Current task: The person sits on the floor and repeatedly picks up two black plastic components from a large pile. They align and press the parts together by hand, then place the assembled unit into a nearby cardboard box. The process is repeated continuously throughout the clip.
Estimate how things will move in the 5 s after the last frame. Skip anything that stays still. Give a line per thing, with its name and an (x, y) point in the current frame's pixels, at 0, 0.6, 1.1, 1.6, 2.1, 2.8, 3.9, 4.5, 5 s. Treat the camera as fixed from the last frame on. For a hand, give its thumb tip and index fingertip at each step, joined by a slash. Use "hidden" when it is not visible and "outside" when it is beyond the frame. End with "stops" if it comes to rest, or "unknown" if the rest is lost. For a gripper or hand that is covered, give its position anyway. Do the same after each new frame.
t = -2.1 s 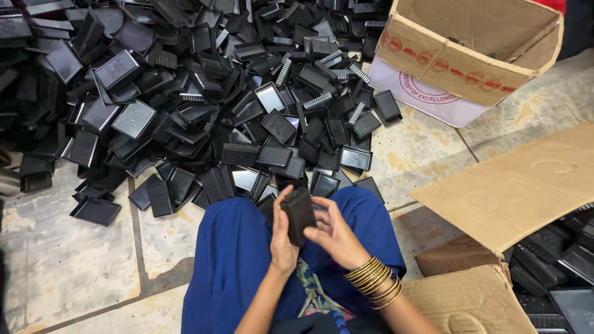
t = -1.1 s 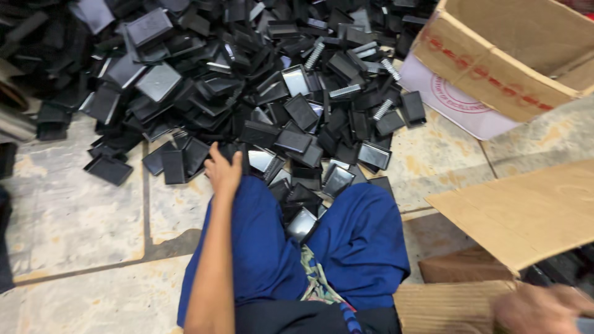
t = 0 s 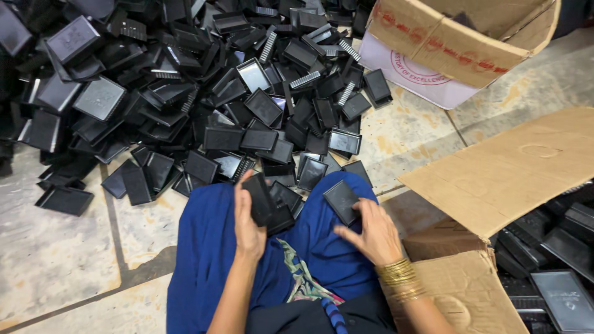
black plastic case half: (259, 199) (276, 206) (282, 212) (300, 235) hidden hidden hidden hidden hidden
black plastic case half: (343, 201) (285, 206) (290, 204) (308, 226) hidden hidden hidden hidden hidden
black plastic case half: (137, 185) (137, 185) (137, 185) (137, 185) (140, 175) (242, 213) (264, 210) (270, 211) (271, 228)
black plastic case half: (311, 173) (311, 173) (311, 173) (311, 173) (311, 173) (306, 171) (318, 188) (278, 210) (274, 230)
left hand: (241, 190)/(249, 172) (264, 196)/(272, 177) (257, 200)/(271, 188) (268, 197)/(279, 207) (155, 178)/(122, 159) (216, 203)/(235, 183) (248, 199)/(259, 182) (259, 202)/(270, 185) (244, 200)/(256, 216)
right hand: (337, 229)/(356, 205) (286, 225)/(292, 186) (293, 225)/(297, 203) (311, 244)/(312, 227) (371, 281)/(345, 260) (309, 160)/(314, 152) (323, 211)/(331, 185) (271, 229)/(279, 188) (278, 244)/(276, 220)

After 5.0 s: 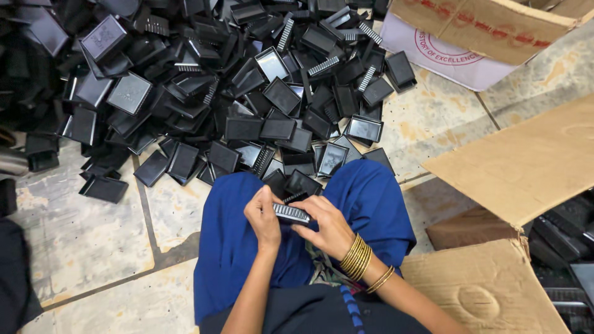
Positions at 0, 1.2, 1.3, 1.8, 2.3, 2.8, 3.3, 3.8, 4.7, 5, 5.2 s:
black plastic case half: hidden hidden (197, 109) (330, 222) (366, 223) (348, 185) (323, 178) (318, 191) hidden hidden hidden
black plastic case half: hidden hidden hidden (266, 152) (275, 147) (326, 184) (312, 189) (313, 192) hidden hidden hidden
left hand: (264, 187)/(276, 203) (196, 119)/(188, 97) (198, 119)/(187, 100) (324, 233)/(336, 199) (283, 155)/(272, 141) (319, 186)/(318, 159) (296, 179)/(310, 158) (290, 179)/(303, 158) (282, 162)/(287, 163) (247, 127)/(219, 100) (230, 119)/(212, 102)
right hand: (297, 230)/(295, 206) (338, 230)/(332, 222) (339, 224)/(332, 219) (340, 211)/(329, 207) (371, 245)/(371, 217) (352, 195)/(348, 179) (322, 202)/(335, 164) (319, 209)/(329, 169) (551, 263)/(501, 230) (394, 287)/(361, 252) (361, 269)/(345, 236)

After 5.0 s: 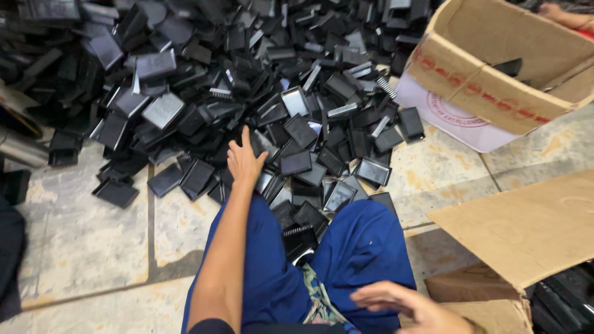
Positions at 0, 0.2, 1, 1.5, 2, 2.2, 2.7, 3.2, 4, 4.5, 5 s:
black plastic case half: hidden (244, 136) (310, 247) (308, 230) (313, 232) (315, 232) (312, 250) (502, 284) hidden hidden hidden
black plastic case half: hidden hidden (373, 225) (371, 221) (325, 232) (323, 232) (315, 253) (504, 280) hidden hidden hidden
black plastic case half: hidden hidden hidden hidden hidden hidden hidden hidden (312, 215) (287, 209) (298, 211)
black plastic case half: hidden hidden hidden hidden hidden hidden hidden hidden hidden (360, 139) (375, 223)
left hand: (264, 155)/(244, 127) (251, 145)/(237, 128) (305, 223)/(310, 215) (285, 207)/(313, 202) (299, 213)/(313, 199) (299, 215)/(314, 198) (283, 211)/(293, 235) (306, 206)/(303, 201) (315, 215)/(301, 192) (274, 195)/(283, 185) (282, 197)/(295, 187)
right hand: outside/(364, 293) (363, 311)/(349, 275) (387, 249)/(390, 239) (361, 242)/(379, 228) (318, 257)/(329, 216) (316, 261)/(327, 219) (319, 265)/(321, 242) (434, 296)/(428, 255) (323, 234)/(329, 218) (351, 150)/(360, 143) (380, 225)/(383, 209)

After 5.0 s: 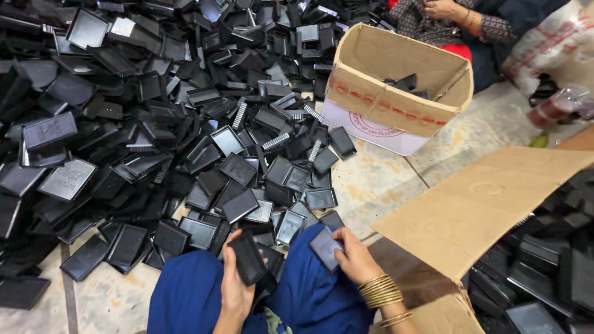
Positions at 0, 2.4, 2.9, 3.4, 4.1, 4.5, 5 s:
black plastic case half: hidden hidden (260, 254) (243, 261) (222, 268) (256, 269) (260, 277)
black plastic case half: hidden hidden hidden hidden (320, 261) (311, 256) (271, 270)
left hand: (227, 247)/(239, 232) (205, 257)/(188, 246) (194, 267)/(199, 265) (225, 259)/(234, 238) (196, 260)/(216, 239) (238, 261)/(247, 242) (248, 264)/(261, 246)
right hand: (332, 249)/(332, 232) (438, 255)/(437, 228) (266, 259)/(267, 233) (251, 260)/(255, 242) (338, 273)/(326, 256) (304, 275)/(315, 248) (270, 291)/(273, 247)

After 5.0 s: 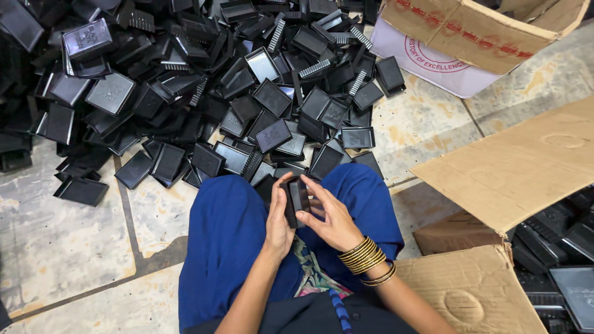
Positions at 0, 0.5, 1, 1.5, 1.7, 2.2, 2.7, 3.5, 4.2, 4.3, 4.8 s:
black plastic case half: (289, 203) (295, 200) (295, 225) hidden hidden hidden hidden hidden hidden hidden hidden
black plastic case half: (300, 198) (300, 198) (298, 224) hidden hidden hidden hidden hidden hidden hidden hidden
black plastic case half with logo: hidden hidden hidden hidden hidden hidden hidden (244, 131) (317, 179) (315, 180) (317, 185)
left hand: (278, 190)/(291, 175) (272, 192)/(284, 175) (260, 192)/(276, 207) (249, 158)/(240, 149) (198, 128)/(169, 106) (216, 135)/(197, 118) (254, 115)/(247, 114) (231, 125)/(246, 128) (292, 175)/(313, 161) (286, 171)/(315, 160) (290, 176)/(315, 160)
right hand: (298, 217)/(304, 176) (300, 214)/(307, 182) (300, 241)/(302, 221) (519, 264)/(490, 219) (357, 254)/(346, 223) (346, 216)/(342, 217) (349, 217)/(345, 216) (343, 206)/(341, 208) (328, 203)/(330, 188) (329, 211)/(327, 189) (331, 215)/(346, 170)

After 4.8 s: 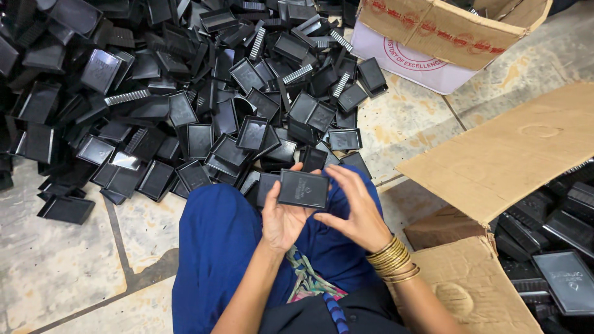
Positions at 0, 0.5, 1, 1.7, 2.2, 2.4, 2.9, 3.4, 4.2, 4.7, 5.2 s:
black plastic case half with logo: (303, 188) (348, 206) (326, 185) (300, 188) (301, 185) (303, 192) (299, 217) hidden hidden hidden hidden
black plastic case half: (267, 188) (267, 189) (280, 190) (287, 197) (294, 189) (299, 196) (297, 219) hidden hidden hidden hidden
black plastic case half: hidden hidden hidden hidden hidden hidden hidden (223, 114) (339, 201) (356, 215) (319, 176)
black plastic case half: hidden hidden hidden hidden hidden hidden hidden hidden hidden (243, 145) (300, 196)
left hand: (276, 181)/(300, 164) (271, 190)/(249, 174) (273, 192)/(274, 162) (283, 189)/(285, 160) (286, 190)/(289, 161) (274, 186)/(289, 171) (268, 184)/(279, 201) (242, 128)/(231, 117) (325, 216)/(324, 211) (242, 149)/(242, 142) (282, 204)/(287, 204)
right hand: (319, 218)/(329, 172) (351, 224)/(356, 195) (326, 205)/(334, 171) (300, 209)/(308, 172) (299, 210)/(309, 171) (306, 211)/(312, 186) (305, 232)/(308, 217) (433, 274)/(398, 243) (334, 208)/(338, 195) (338, 232)/(360, 217) (326, 203)/(332, 176)

